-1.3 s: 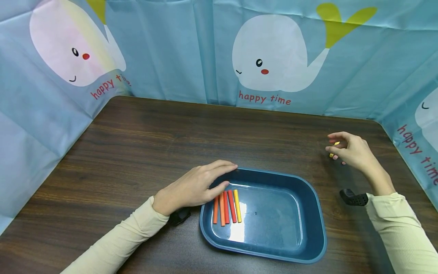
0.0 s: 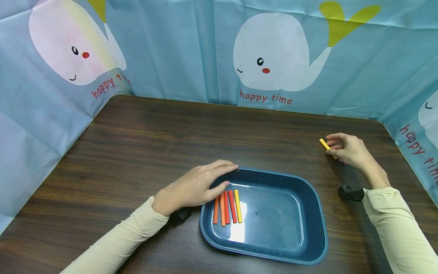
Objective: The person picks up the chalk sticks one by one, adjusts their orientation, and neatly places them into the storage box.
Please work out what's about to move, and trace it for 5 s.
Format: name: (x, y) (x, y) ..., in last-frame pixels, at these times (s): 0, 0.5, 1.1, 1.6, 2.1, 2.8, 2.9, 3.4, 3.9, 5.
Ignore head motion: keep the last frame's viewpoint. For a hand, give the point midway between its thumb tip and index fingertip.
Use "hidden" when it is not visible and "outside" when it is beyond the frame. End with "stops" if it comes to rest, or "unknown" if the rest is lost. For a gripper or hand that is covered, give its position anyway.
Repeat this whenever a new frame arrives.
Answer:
yellow chalk stick: (328, 148) (325, 149) (322, 153) (324, 154) (322, 155) (318, 159) (317, 160) (306, 166) (295, 174) (260, 188)
right hand: (324, 145) (321, 148) (319, 152) (319, 153) (315, 152) (313, 155) (312, 156) (301, 161) (290, 168) (250, 183)

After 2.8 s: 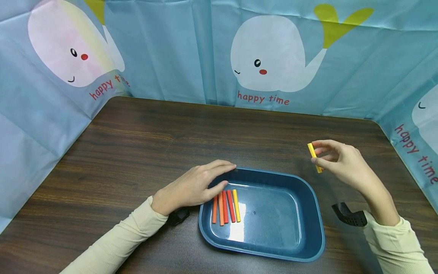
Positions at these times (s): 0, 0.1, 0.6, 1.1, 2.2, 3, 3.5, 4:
yellow chalk stick: (315, 158) (313, 159) (303, 165) (292, 173) (258, 187) (251, 199) (248, 203) (246, 203)
right hand: (310, 154) (309, 155) (297, 160) (287, 167) (248, 182) (239, 193) stops

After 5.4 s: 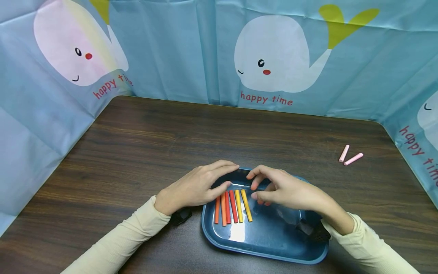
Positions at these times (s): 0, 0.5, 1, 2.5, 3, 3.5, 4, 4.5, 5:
pink chalk stick: (354, 159) (354, 159) (354, 159) (354, 159) (354, 159) (354, 159) (354, 159) (356, 161) (359, 166)
right hand: (247, 189) (260, 177) (275, 168) (332, 154) (347, 154) (351, 156) (353, 159) (355, 164) (354, 168)

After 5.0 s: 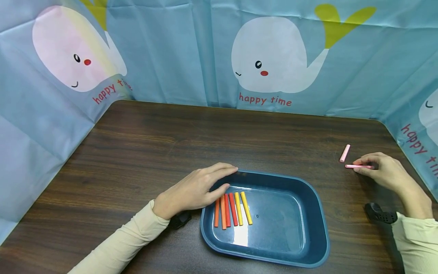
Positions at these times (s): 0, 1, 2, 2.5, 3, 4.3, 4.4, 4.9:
pink chalk stick: (359, 167) (355, 163) (345, 162) (339, 160) (333, 162) (305, 177) (302, 178) (286, 186)
right hand: (355, 168) (349, 160) (340, 157) (335, 154) (330, 156) (299, 171) (296, 171) (278, 178)

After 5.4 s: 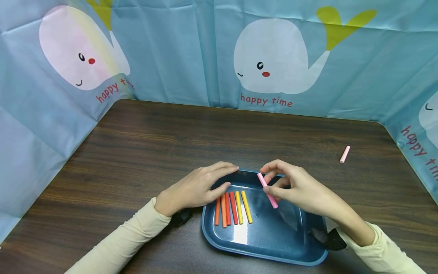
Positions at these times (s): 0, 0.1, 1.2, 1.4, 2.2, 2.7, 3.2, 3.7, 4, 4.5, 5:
pink chalk stick: (268, 190) (264, 192) (255, 205) (256, 205) (255, 206) (251, 207) stops
right hand: (258, 183) (254, 185) (243, 199) (243, 198) (245, 199) (245, 199) (252, 188) (270, 171) (278, 167) (291, 159) (301, 156)

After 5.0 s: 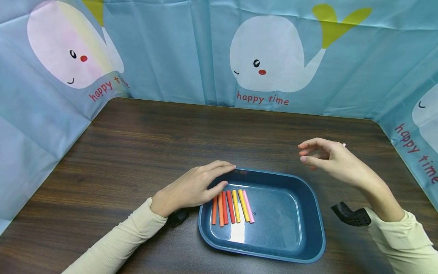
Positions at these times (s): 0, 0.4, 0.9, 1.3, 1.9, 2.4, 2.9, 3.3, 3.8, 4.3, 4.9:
pale pink chalk stick: (344, 145) (344, 145) (344, 145) (344, 145) (344, 145) (344, 145) (340, 152) (340, 153) (338, 157) (338, 157) (335, 155)
right hand: (297, 154) (308, 152) (319, 149) (326, 147) (334, 147) (336, 147) (339, 150) (335, 154) (331, 155) (333, 156) (327, 152)

